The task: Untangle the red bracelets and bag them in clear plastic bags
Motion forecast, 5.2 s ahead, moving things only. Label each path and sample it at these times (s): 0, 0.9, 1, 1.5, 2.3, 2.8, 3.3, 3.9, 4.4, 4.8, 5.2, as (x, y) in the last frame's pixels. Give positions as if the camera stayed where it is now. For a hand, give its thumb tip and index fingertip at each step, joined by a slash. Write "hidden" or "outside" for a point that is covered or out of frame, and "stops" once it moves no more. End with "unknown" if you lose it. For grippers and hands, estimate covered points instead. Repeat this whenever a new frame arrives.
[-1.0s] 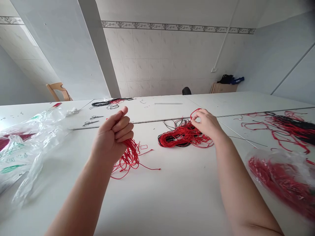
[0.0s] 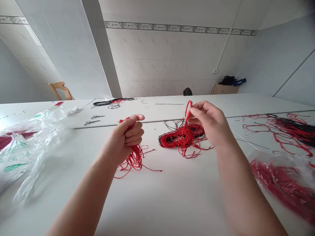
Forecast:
bunch of red cord bracelets: (134, 152) (137, 149) (136, 150) (128, 146) (115, 144) (119, 146) (131, 146) (137, 147) (125, 146) (124, 146) (144, 145)
single red cord bracelet: (188, 111) (155, 129) (155, 129) (148, 125) (124, 136) (129, 132) (145, 133) (144, 131) (138, 137) (142, 136) hidden
left hand: (139, 117)/(141, 122) (150, 122)/(146, 135) (148, 121)/(146, 132) (137, 115)/(138, 123) (118, 107)/(106, 127) (117, 106)/(118, 120) (135, 114)/(141, 116) (138, 116)/(144, 112) (111, 113)/(107, 113) (118, 112)/(117, 108) (146, 120)/(152, 119)
right hand: (191, 109)/(191, 112) (164, 135)/(165, 139) (161, 139)/(165, 145) (160, 139)/(177, 138) (203, 101)/(203, 116) (185, 113)/(187, 118) (172, 128)/(172, 131) (142, 140)/(149, 143) (144, 148)/(151, 160) (153, 141)/(152, 141) (154, 129)/(150, 129)

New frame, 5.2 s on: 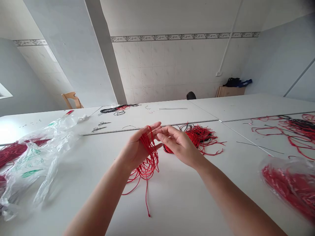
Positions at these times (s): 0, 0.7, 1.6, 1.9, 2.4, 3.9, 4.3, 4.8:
left hand: (150, 127)/(156, 125) (147, 124)/(162, 124) (147, 123)/(168, 127) (147, 123)/(168, 130) (143, 121)/(164, 124) (151, 129)/(166, 127) (145, 125)/(161, 123) (145, 124)/(162, 123)
right hand: (158, 135)/(154, 136) (199, 107)/(180, 114) (154, 143)/(154, 146) (157, 137)/(157, 142) (194, 111)/(190, 115) (163, 131)/(166, 141) (195, 107)/(182, 118) (198, 107)/(179, 113)

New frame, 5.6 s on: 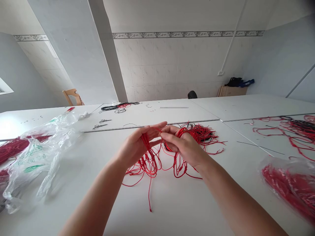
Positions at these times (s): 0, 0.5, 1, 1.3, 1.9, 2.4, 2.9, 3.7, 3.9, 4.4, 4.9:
bunch of red cord bracelets: (149, 152) (143, 151) (141, 150) (142, 150) (149, 153) (150, 154) (150, 153) (146, 152) (148, 152) (176, 156) (191, 148)
left hand: (150, 126)/(167, 124) (141, 122)/(158, 119) (137, 120)/(152, 117) (138, 120)/(152, 117) (146, 121)/(167, 124) (149, 122)/(165, 123) (150, 123)/(168, 125) (144, 122)/(161, 120) (147, 125)/(165, 123) (152, 128)/(169, 126) (141, 121)/(158, 119)
right hand: (161, 133)/(161, 139) (220, 108)/(220, 110) (263, 96)/(262, 98) (306, 91)/(306, 90) (156, 138)/(156, 142) (150, 147)/(153, 148) (161, 135)/(162, 140) (171, 124)/(171, 132) (153, 141)/(155, 143) (159, 134)/(161, 140) (206, 109)/(208, 111)

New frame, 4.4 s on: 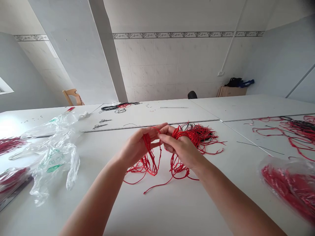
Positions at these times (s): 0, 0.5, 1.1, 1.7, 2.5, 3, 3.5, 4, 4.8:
bunch of red cord bracelets: (176, 156) (191, 148) (223, 141) (186, 158) (177, 159) (196, 146) (187, 162) (175, 163) (199, 146)
left hand: (152, 127)/(169, 126) (141, 121)/(158, 119) (135, 119)/(150, 116) (145, 124)/(163, 121) (150, 128)/(167, 125) (144, 124)/(163, 121) (149, 126)/(166, 124) (151, 128)/(168, 127) (145, 123)/(162, 122)
right hand: (159, 134)/(161, 140) (206, 109)/(208, 111) (263, 91)/(271, 90) (179, 116)/(179, 129) (162, 131)/(164, 140) (223, 97)/(222, 109) (172, 125)/(171, 134) (153, 143)/(157, 149) (227, 96)/(222, 110)

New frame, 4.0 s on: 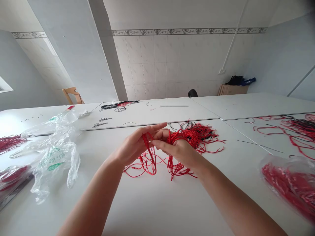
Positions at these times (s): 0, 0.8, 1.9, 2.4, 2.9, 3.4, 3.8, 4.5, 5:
bunch of red cord bracelets: (175, 161) (200, 145) (179, 160) (198, 143) (174, 160) (173, 157) (186, 141) (174, 146) (182, 153)
left hand: (151, 126)/(169, 126) (145, 121)/(163, 121) (151, 123)/(171, 127) (140, 115)/(162, 119) (145, 119)/(166, 124) (154, 128)/(166, 152) (151, 121)/(161, 131) (172, 135)/(177, 149) (180, 136)/(169, 151)
right hand: (153, 141)/(157, 147) (230, 93)/(224, 109) (162, 131)/(167, 141) (223, 95)/(218, 112) (155, 137)/(153, 150) (162, 134)/(152, 152) (198, 105)/(172, 119) (174, 117)/(157, 119) (170, 128)/(154, 131)

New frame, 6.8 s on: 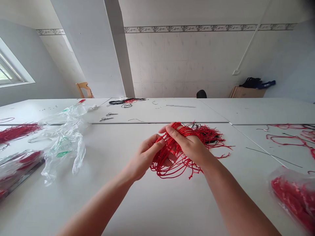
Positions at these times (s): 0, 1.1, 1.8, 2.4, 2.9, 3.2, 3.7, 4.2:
bunch of red cord bracelets: (168, 146) (172, 145) (137, 133) (130, 141) (138, 148) (144, 149) (152, 150) (153, 150)
left hand: (168, 138)/(170, 145) (169, 142)/(161, 158) (121, 116)/(118, 135) (115, 125)/(110, 118) (127, 122)/(127, 120) (135, 123)/(149, 122) (151, 131)/(162, 127) (151, 131)/(163, 127)
right hand: (168, 126)/(159, 133) (171, 121)/(166, 133) (162, 124)/(140, 135) (139, 147)/(136, 166) (150, 159)/(145, 147) (161, 133)/(158, 138) (157, 136)/(155, 139) (160, 129)/(158, 132)

